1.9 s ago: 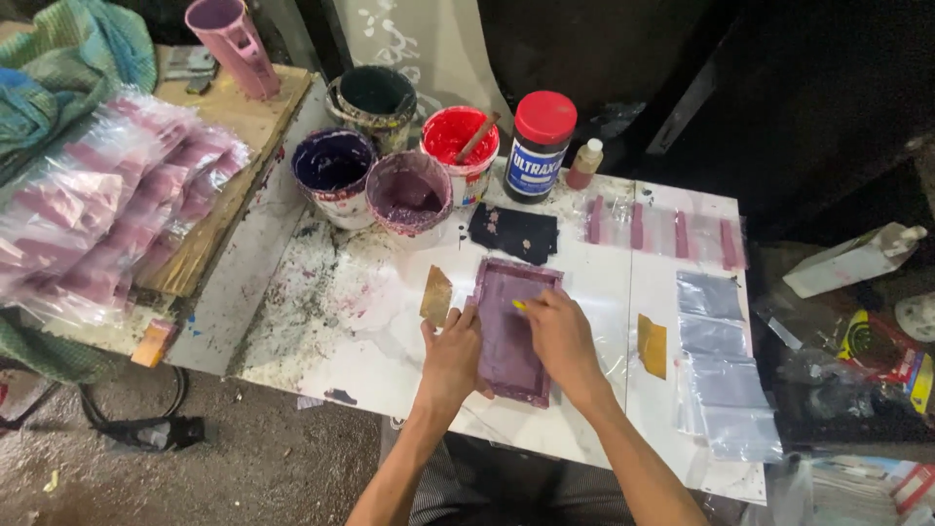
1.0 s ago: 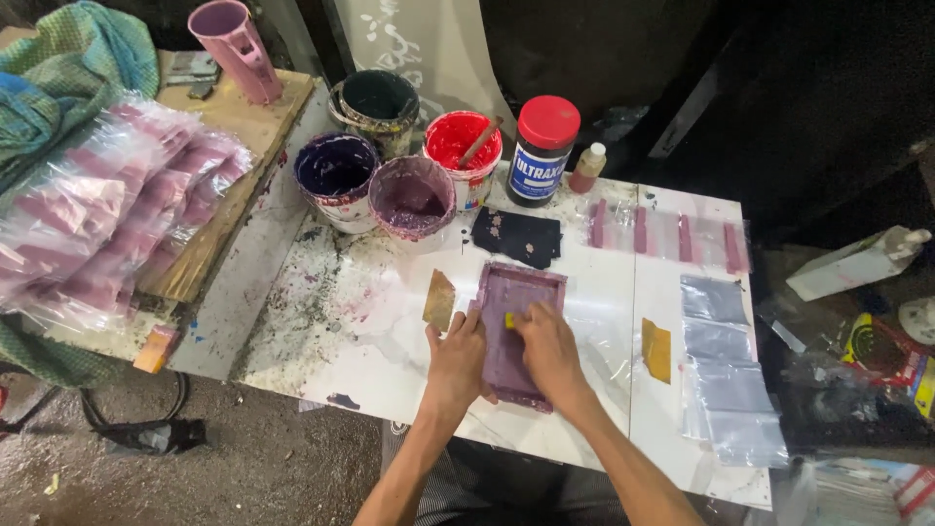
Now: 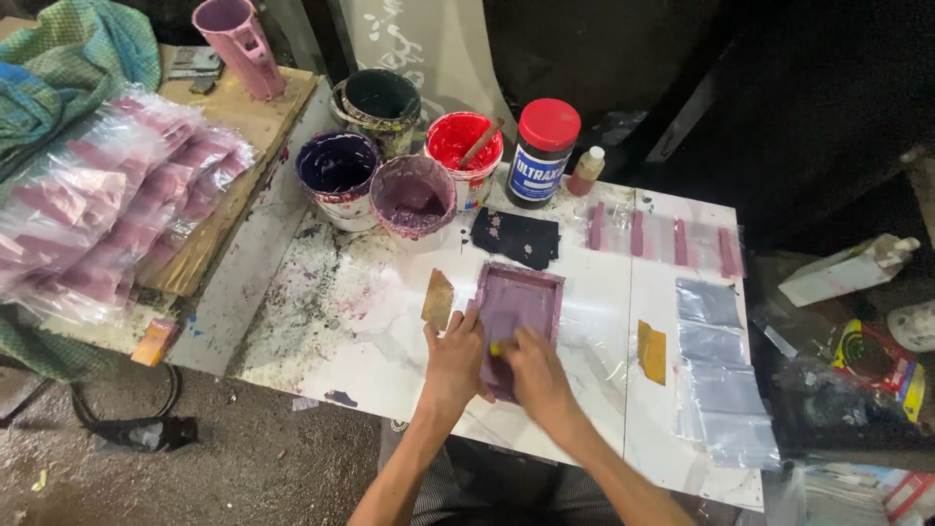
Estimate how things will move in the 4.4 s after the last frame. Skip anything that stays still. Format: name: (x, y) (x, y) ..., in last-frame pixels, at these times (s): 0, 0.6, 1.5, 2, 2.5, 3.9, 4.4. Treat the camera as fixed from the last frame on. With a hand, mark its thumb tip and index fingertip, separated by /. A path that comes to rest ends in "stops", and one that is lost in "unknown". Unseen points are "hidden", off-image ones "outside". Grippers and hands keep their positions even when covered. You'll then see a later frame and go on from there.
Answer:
small yellow squeegee: (501, 349) (512, 331) (501, 378) (515, 307) (509, 359) (499, 377) (513, 297)
right hand: (510, 354)/(501, 354) (516, 342)/(512, 339) (515, 392)/(500, 380) (519, 312)/(512, 311) (517, 358)/(507, 372) (507, 392)/(503, 386) (519, 303)/(512, 303)

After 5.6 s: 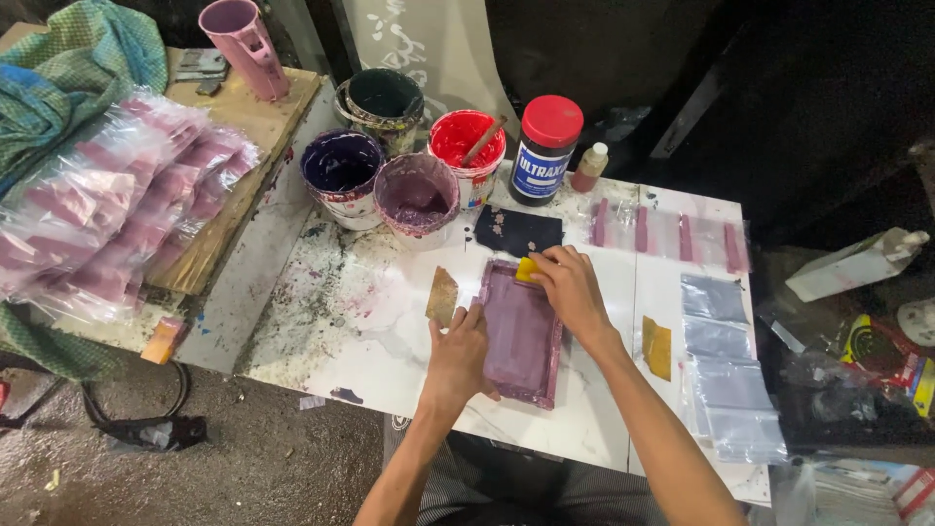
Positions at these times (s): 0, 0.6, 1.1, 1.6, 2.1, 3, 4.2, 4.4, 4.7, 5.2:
purple screen printing frame: (519, 333) (516, 332) (517, 331) (516, 332) (517, 331) (565, 336) (566, 345) stops
small yellow squeegee: (529, 270) (583, 282) stops
left hand: (496, 402)/(484, 325) (426, 344)/(455, 333) (434, 348)/(453, 338) (439, 345)/(453, 348) (444, 345)/(457, 345) (440, 344)/(457, 348) (441, 343)/(458, 346) (442, 342)/(458, 342) (442, 343)/(458, 347) (434, 343)/(455, 355)
right hand: (533, 273)/(528, 260) (563, 361)/(566, 342) (545, 367)/(558, 342) (547, 366)/(559, 340) (546, 368)/(560, 340) (600, 373)/(608, 345) (603, 382)/(612, 356) stops

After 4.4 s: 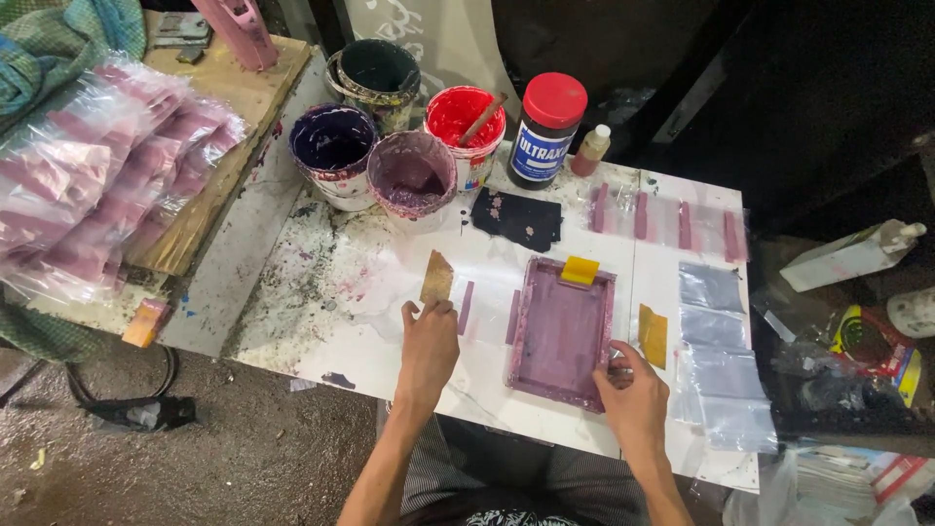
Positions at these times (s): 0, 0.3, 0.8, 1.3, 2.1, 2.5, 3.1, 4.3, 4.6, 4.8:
small yellow squeegee: (580, 270) (580, 270) (580, 270) (580, 270) (580, 270) (580, 270) (580, 270) (571, 289) (562, 327) (571, 281)
left hand: (436, 327)/(452, 328) (436, 328)/(452, 333) (429, 328)/(449, 341) (425, 324)/(447, 331) (429, 325)/(445, 338) (429, 325)/(446, 335) (432, 320)/(447, 328) (535, 395)/(523, 327) stops
right hand: (598, 370)/(606, 344) (598, 369)/(606, 345) (602, 365)/(611, 347) (599, 368)/(610, 347) (609, 366)/(613, 346) (599, 371)/(608, 347) (608, 366)/(614, 347) (576, 302)/(569, 286) (576, 343)/(568, 327) (584, 292)/(578, 278)

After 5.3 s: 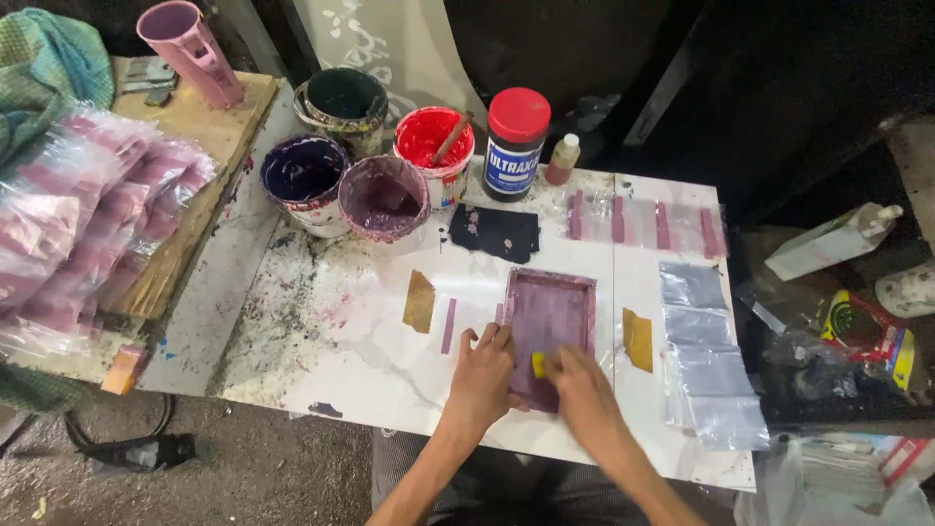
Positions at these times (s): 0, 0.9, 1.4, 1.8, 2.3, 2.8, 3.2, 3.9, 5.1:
small yellow squeegee: (542, 364) (532, 337) (535, 294) (524, 346) (558, 308) (555, 300) (542, 353) (548, 308) (544, 383)
right hand: (552, 381)/(543, 379) (545, 349)/(534, 347) (547, 299)/(535, 299) (538, 355)/(524, 355) (567, 316)/(555, 313) (568, 307)/(555, 302) (555, 366)/(544, 363) (555, 320)/(548, 314) (558, 397)/(542, 388)

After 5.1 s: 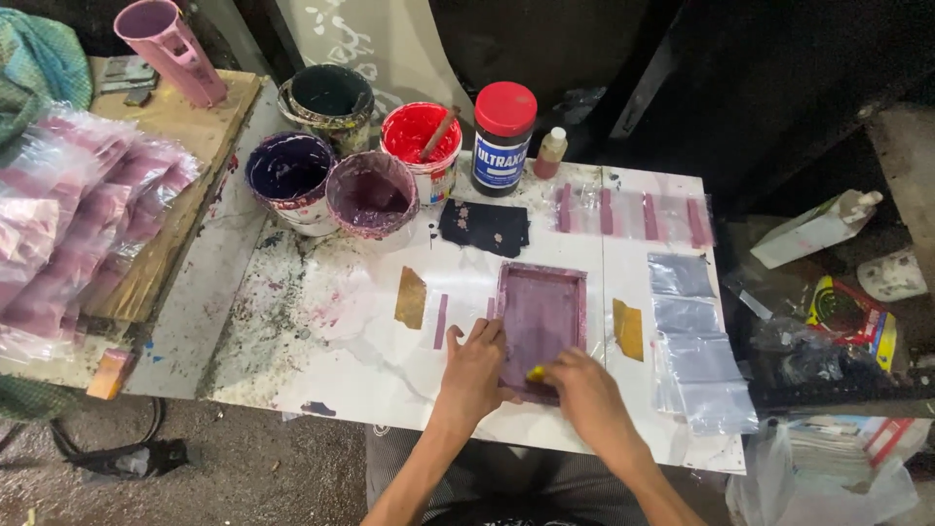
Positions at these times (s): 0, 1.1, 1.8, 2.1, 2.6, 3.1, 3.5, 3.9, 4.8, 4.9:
small yellow squeegee: (538, 374) (545, 339) (546, 285) (540, 311) (553, 333) (540, 293) (536, 380) (555, 292) (551, 272) (551, 272)
left hand: (520, 401)/(500, 342) (512, 407)/(505, 341) (510, 405)/(504, 339) (511, 407)/(503, 339) (511, 408)/(502, 340) (510, 407)/(503, 342) (510, 407)/(504, 342) (508, 409)/(503, 344) (488, 363)/(492, 335) (458, 352)/(473, 324)
right hand: (551, 387)/(535, 379) (559, 344)/(543, 345) (557, 290)/(547, 290) (552, 321)/(542, 317) (567, 344)/(550, 344) (549, 297)/(541, 298) (551, 389)/(535, 389) (560, 296)/(550, 294) (600, 297)/(588, 282) (604, 323)/(595, 298)

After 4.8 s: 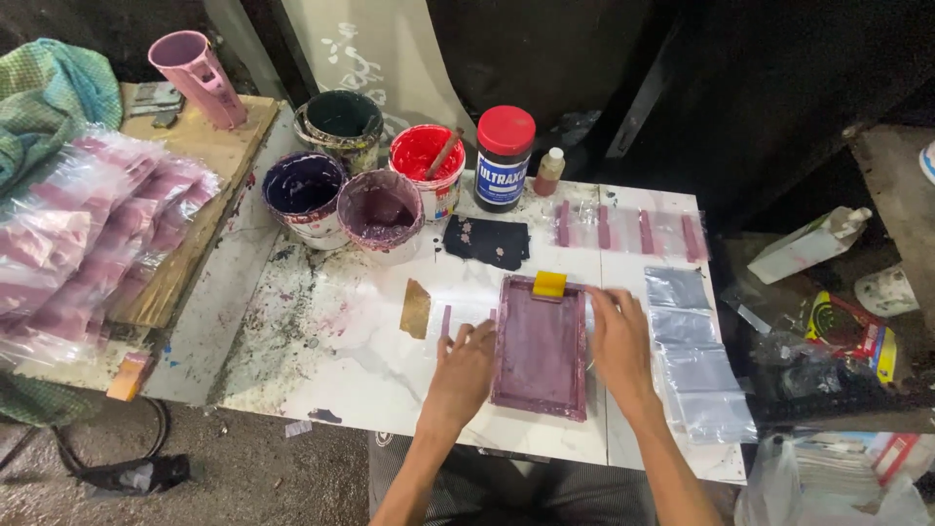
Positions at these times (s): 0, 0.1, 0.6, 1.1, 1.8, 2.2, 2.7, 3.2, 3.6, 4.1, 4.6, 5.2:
purple screen printing frame: (541, 346) (541, 346) (538, 342) (539, 343) (540, 342) (542, 343) (589, 343) stops
left hand: (490, 370)/(493, 343) (461, 359)/(475, 332) (452, 364)/(466, 350) (455, 356)/(466, 364) (453, 356)/(463, 366) (453, 355)/(465, 364) (451, 356)/(465, 366) (453, 355)/(465, 365) (457, 354)/(467, 368) (457, 354)/(468, 366) (455, 354)/(467, 367) (450, 358)/(466, 368)
right hand: (597, 306)/(585, 292) (602, 331)/(592, 307) (574, 384)/(586, 348) (576, 382)/(586, 347) (576, 381)/(588, 346) (581, 380)/(590, 345) (635, 379)/(640, 345) (634, 385)/(639, 353) stops

